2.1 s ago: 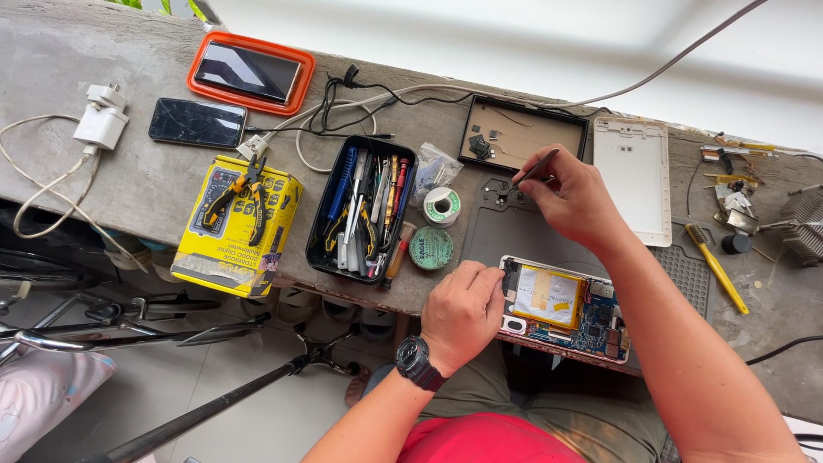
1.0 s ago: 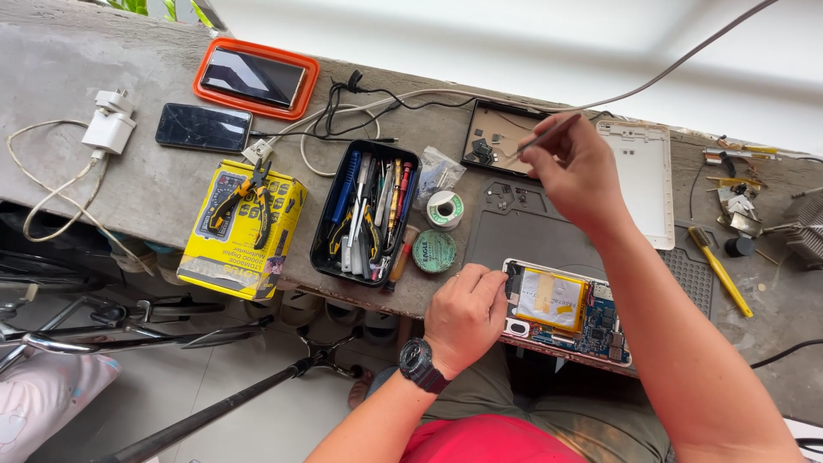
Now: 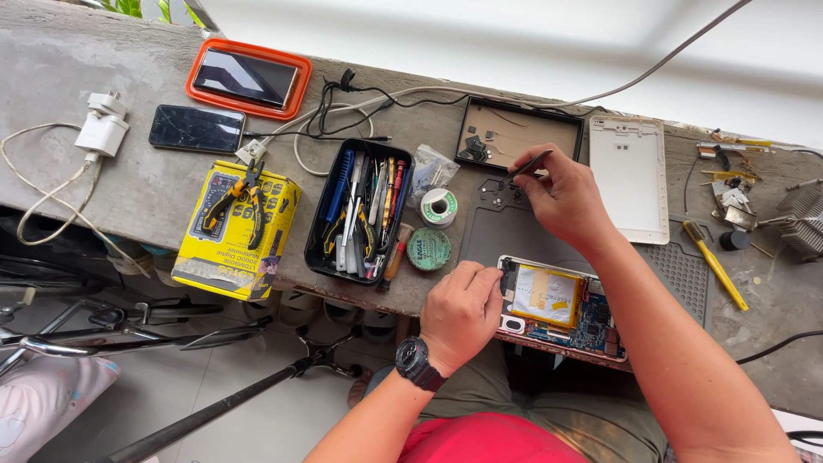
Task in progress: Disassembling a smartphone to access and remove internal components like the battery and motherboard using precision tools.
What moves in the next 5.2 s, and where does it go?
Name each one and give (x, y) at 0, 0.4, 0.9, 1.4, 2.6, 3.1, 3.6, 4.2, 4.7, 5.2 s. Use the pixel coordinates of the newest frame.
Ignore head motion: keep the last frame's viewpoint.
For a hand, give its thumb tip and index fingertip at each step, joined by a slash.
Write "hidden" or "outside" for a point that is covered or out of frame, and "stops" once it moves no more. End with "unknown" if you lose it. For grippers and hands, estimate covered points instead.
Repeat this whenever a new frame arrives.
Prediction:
dark metal tweezers: (527, 167) (519, 128) (521, 167) (516, 175) (521, 176) (518, 178) (517, 127) (509, 173) (513, 161) (518, 155)
right hand: (517, 177)/(519, 165) (504, 142)/(508, 130) (514, 177)/(515, 165) (509, 184)/(511, 171) (513, 185)/(516, 172) (511, 186)/(511, 174) (507, 139)/(511, 128) (506, 180)/(505, 170) (504, 167)/(505, 158) (505, 165)/(510, 152)

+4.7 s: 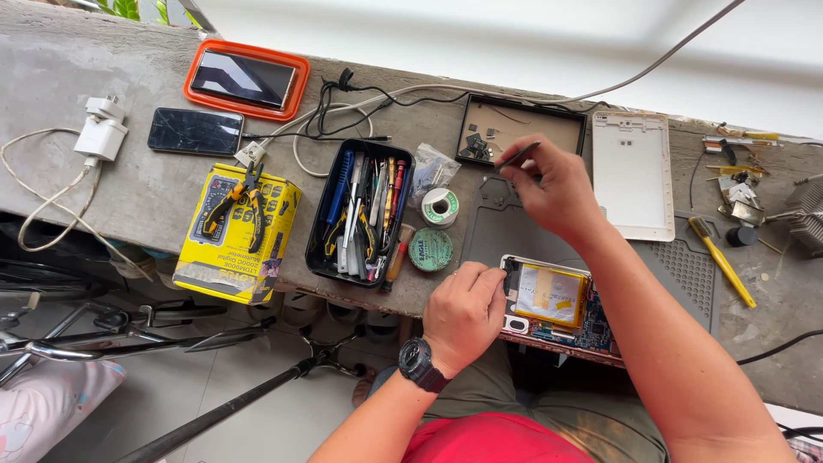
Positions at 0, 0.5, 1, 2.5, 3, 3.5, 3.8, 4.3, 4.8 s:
dark metal tweezers: (514, 159) (520, 154) (510, 180) (523, 183) (527, 180) (527, 187) (527, 184) (535, 179) (527, 186)
right hand: (505, 165)/(506, 156) (506, 164)/(512, 150) (503, 188)/(505, 176) (515, 193)/(515, 182) (518, 190)/(518, 178) (520, 196)/(521, 183) (522, 191)/(520, 181) (523, 189)/(527, 177) (519, 192)/(520, 181)

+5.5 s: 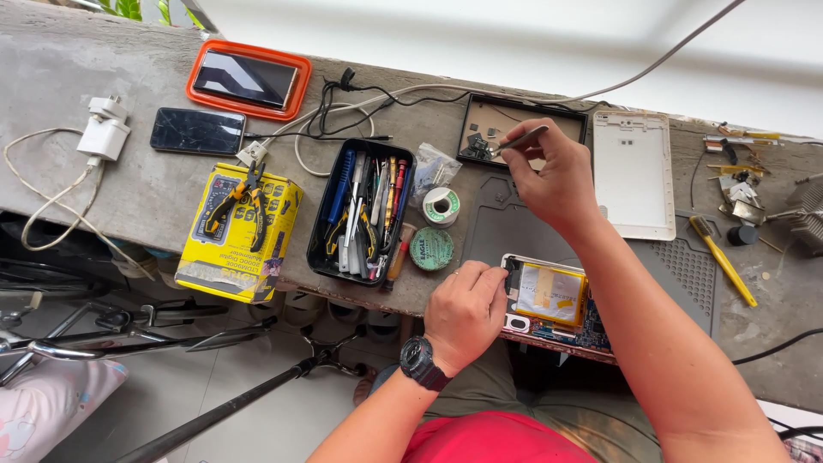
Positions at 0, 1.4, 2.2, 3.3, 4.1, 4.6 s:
dark metal tweezers: (519, 139) (535, 172) (550, 160) (545, 131) (548, 168) (548, 177)
right hand: (507, 150)/(511, 140) (523, 179)/(527, 171) (534, 169)/(540, 158) (528, 141)/(536, 129) (539, 174)/(543, 163) (538, 182)/(540, 173)

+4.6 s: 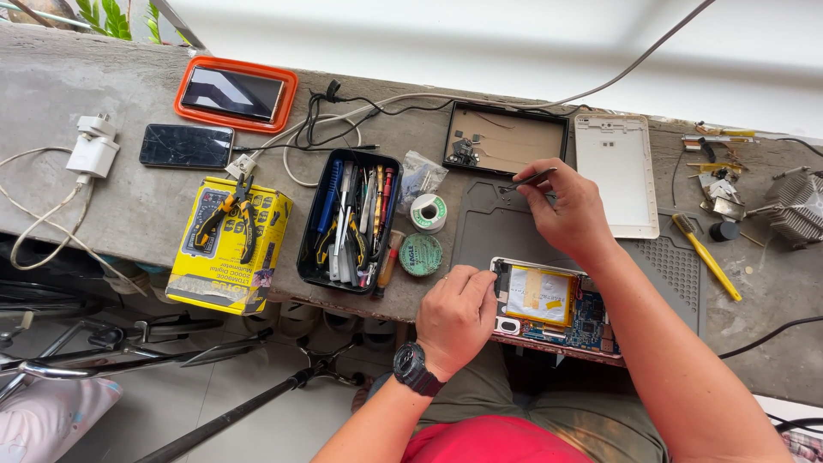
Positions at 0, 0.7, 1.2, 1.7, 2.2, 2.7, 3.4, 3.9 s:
dark metal tweezers: (531, 180) (532, 176) (532, 176) (556, 162) stops
left hand: (488, 283)/(492, 278) (488, 283)/(492, 278) (489, 283)/(492, 277) (498, 258)/(498, 247) (529, 194)/(523, 183) (522, 189)/(520, 191) (512, 188)/(513, 183) (510, 191)/(513, 185)
right hand: (522, 185)/(522, 176) (520, 183)/(522, 174) (520, 183)/(523, 174) (539, 171)/(547, 160) (548, 172)/(556, 162) stops

